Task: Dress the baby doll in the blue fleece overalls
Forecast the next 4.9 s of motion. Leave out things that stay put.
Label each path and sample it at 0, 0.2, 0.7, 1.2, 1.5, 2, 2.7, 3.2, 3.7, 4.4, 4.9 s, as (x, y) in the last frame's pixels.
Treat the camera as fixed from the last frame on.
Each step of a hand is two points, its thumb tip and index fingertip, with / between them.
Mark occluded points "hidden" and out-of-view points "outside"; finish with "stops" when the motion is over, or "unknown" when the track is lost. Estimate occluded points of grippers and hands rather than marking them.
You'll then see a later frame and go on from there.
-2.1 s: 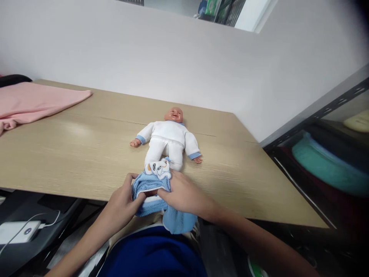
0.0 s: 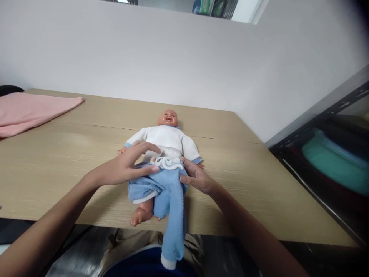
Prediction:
blue fleece overalls: (165, 189) (169, 192) (170, 188) (174, 185) (174, 183) (175, 185) (178, 189) (175, 183) (171, 173) (174, 176) (181, 201)
left hand: (158, 167)/(161, 156) (170, 179)/(173, 174) (164, 175)/(169, 170) (176, 159)/(177, 159) (180, 156)/(172, 163) (178, 169)/(185, 165) (161, 197)/(171, 188) (180, 171)/(181, 177) (156, 183)/(174, 177) (177, 189)/(188, 176) (170, 206)/(173, 189)
right hand: (178, 180)/(170, 166) (179, 185)/(171, 162) (180, 174)/(179, 166) (187, 157)/(179, 170) (192, 153)/(189, 160) (193, 182)/(194, 185) (195, 183)/(189, 183) (198, 207)/(173, 186) (191, 171)/(188, 179) (189, 169)/(187, 159) (185, 213)/(193, 200)

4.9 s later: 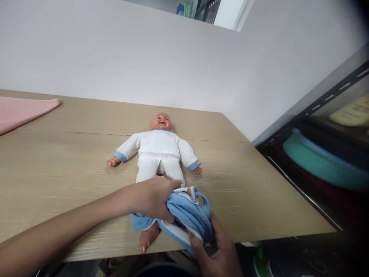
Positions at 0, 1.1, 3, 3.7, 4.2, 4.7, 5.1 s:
blue fleece overalls: (183, 213) (185, 211) (180, 200) (168, 181) (163, 173) stops
left hand: (173, 222)/(174, 201) (178, 214)/(184, 189) (182, 210)/(177, 188) (144, 168)/(148, 164) (150, 155)/(146, 157) (144, 157)/(142, 159) (146, 147)/(145, 150)

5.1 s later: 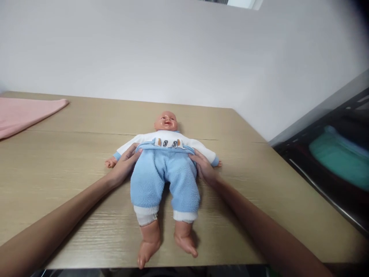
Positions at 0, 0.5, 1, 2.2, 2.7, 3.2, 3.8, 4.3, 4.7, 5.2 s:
blue fleece overalls: (165, 175) (164, 171) (164, 174) (165, 173) (166, 172) (168, 174) (166, 176) (163, 169) (161, 168) (157, 172)
left hand: (146, 150)/(145, 151) (149, 140)/(148, 144) (145, 151)/(145, 154) (145, 167)/(150, 156) unknown
right hand: (186, 154)/(183, 153) (175, 144)/(176, 144) (187, 151)/(186, 152) (188, 162)/(186, 159) (191, 152)/(185, 154) (194, 152)/(184, 151) (187, 137)/(185, 136) (132, 150)/(129, 150) (131, 136)/(123, 128) (137, 137)/(131, 138)

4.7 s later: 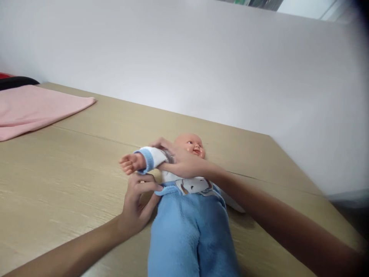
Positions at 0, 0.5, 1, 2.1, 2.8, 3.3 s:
blue fleece overalls: (192, 227) (185, 231) (179, 216) stops
baby doll in white top: (190, 196) (186, 200) (182, 189) stops
left hand: (156, 188)/(159, 189) (149, 171)/(146, 170) (155, 158)/(151, 154) (169, 159)/(168, 156) (163, 172)/(165, 160) (159, 162)/(152, 157)
right hand: (156, 165)/(148, 153) (163, 168)/(155, 167) (171, 166)/(168, 166) (186, 163)/(181, 160) (188, 166)/(186, 166) (213, 189)/(212, 175)

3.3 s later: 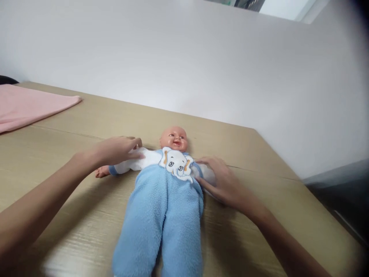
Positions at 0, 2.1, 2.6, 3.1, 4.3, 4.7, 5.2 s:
blue fleece overalls: (165, 204) (165, 213) (165, 214) (164, 209) (179, 232) (173, 220) (175, 231)
baby doll in white top: (171, 178) (165, 185) (164, 186) (163, 185) (168, 187) (174, 187) (174, 187)
left hand: (144, 155)/(138, 152) (198, 163)/(192, 164) (190, 157)/(187, 157) (184, 157)/(187, 153) (177, 185)/(180, 181) outside/(139, 241) outside/(123, 243)
right hand: (195, 177)/(195, 165) (208, 168)/(203, 175) unknown

